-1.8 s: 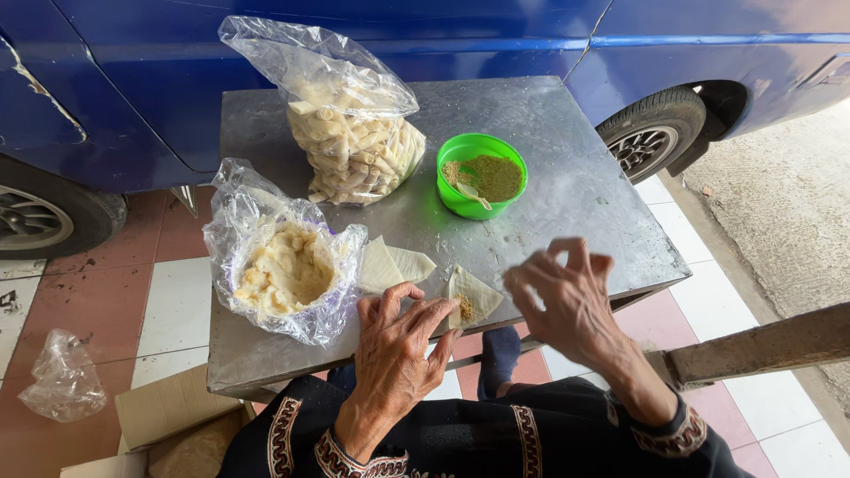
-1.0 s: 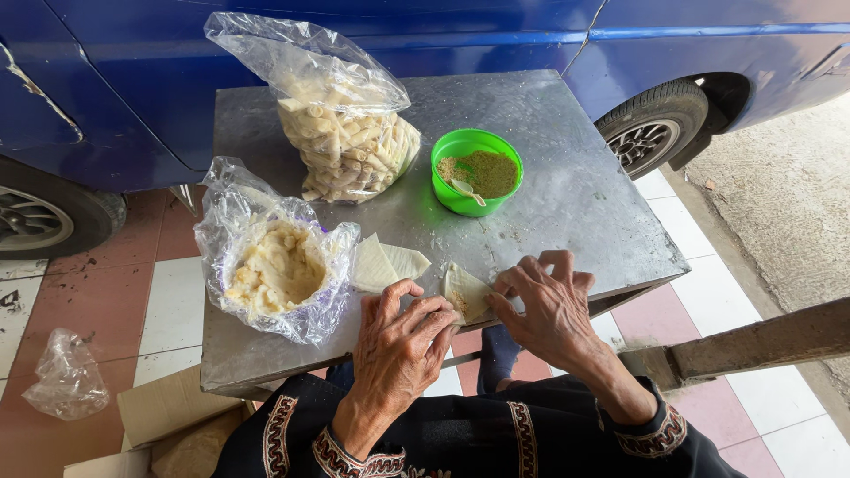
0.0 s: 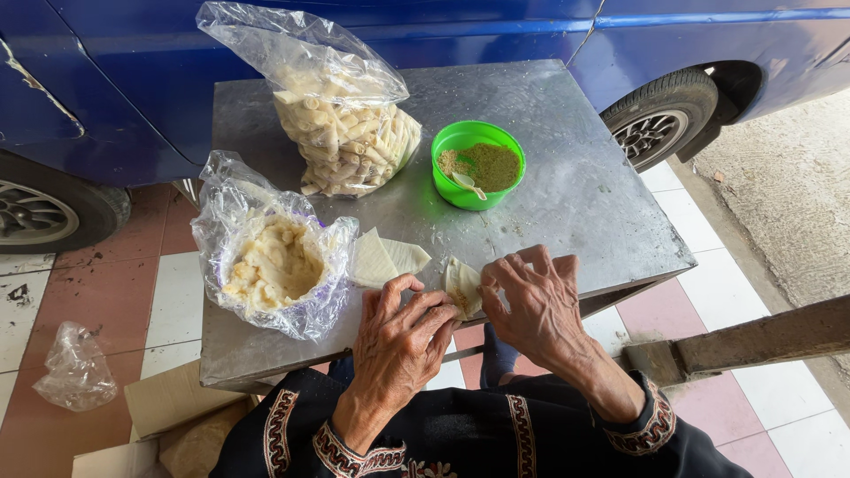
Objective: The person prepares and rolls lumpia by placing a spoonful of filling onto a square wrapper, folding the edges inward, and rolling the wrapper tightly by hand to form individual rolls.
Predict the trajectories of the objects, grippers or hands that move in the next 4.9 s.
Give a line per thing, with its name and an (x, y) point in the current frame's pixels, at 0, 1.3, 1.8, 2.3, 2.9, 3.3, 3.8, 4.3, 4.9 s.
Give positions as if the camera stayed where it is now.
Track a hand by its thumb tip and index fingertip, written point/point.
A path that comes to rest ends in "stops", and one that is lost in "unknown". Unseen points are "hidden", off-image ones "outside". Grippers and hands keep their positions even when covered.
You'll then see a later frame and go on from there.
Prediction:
left hand: (455, 326)/(452, 311) (454, 324)/(451, 309) (454, 326)/(451, 310) (453, 323)/(452, 307) (449, 317)/(449, 298) (446, 307)/(449, 288) (444, 307)/(448, 288) (449, 301)/(452, 273) (447, 309)/(450, 292)
right hand: (484, 292)/(486, 279) (473, 310)/(468, 291) (475, 306)/(468, 286) (471, 331)/(461, 298) (467, 307)/(461, 291) (470, 302)/(464, 291) (470, 312)/(465, 290) (467, 302)/(463, 288) (473, 308)/(463, 290)

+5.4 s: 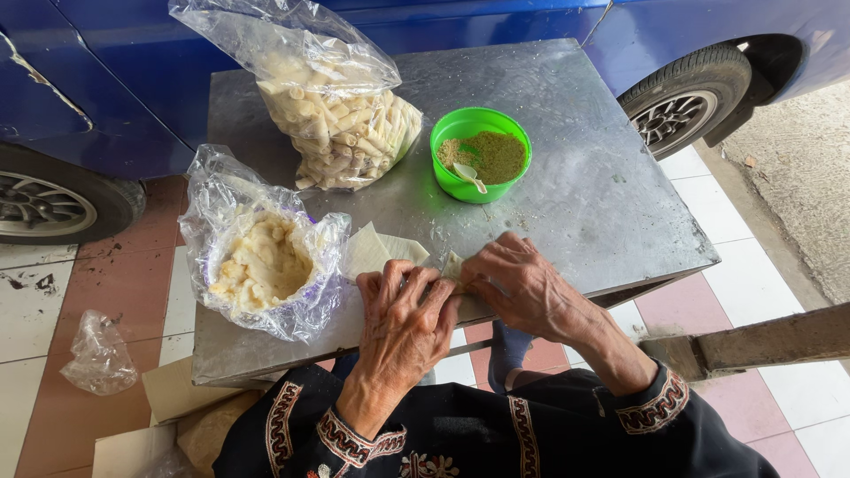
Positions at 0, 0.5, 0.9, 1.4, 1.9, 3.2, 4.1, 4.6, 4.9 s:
lumpia wrapper with filling: (453, 274) (454, 270) (453, 268) (457, 269) (455, 267) (454, 262) (453, 254) (453, 259) (464, 264)
left hand: (453, 303)/(450, 285) (451, 293)/(447, 282) (452, 294)/(449, 276) (450, 291)/(454, 272) (453, 287)/(450, 270) (445, 278)/(448, 257) (437, 276)/(440, 259) (441, 276)/(442, 256) (456, 281)/(453, 261)
right hand: (468, 288)/(466, 277) (473, 295)/(462, 277) (469, 281)/(462, 270) (472, 286)/(464, 269) (471, 277)/(464, 263) (466, 274)/(461, 253) (468, 265)/(461, 252) (474, 265)/(468, 254) (479, 268)/(474, 259)

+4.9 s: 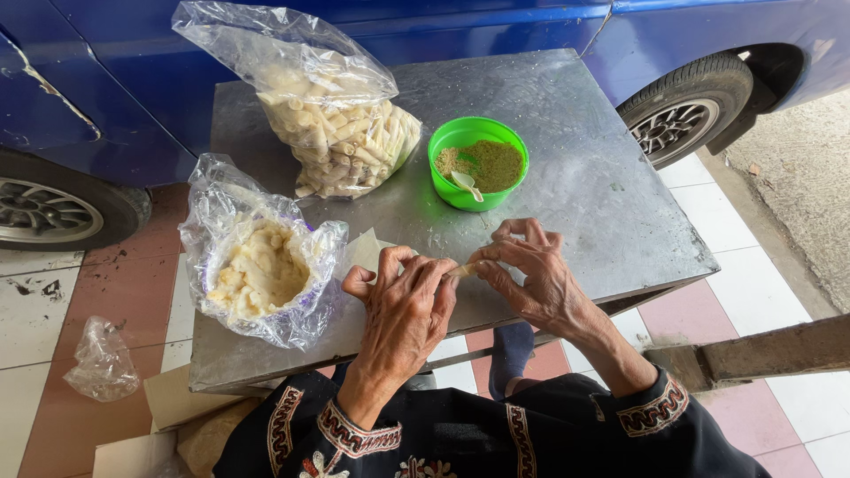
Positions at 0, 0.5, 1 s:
right hand: (477, 273)/(473, 264) (481, 270)/(477, 270) (479, 292)/(478, 273)

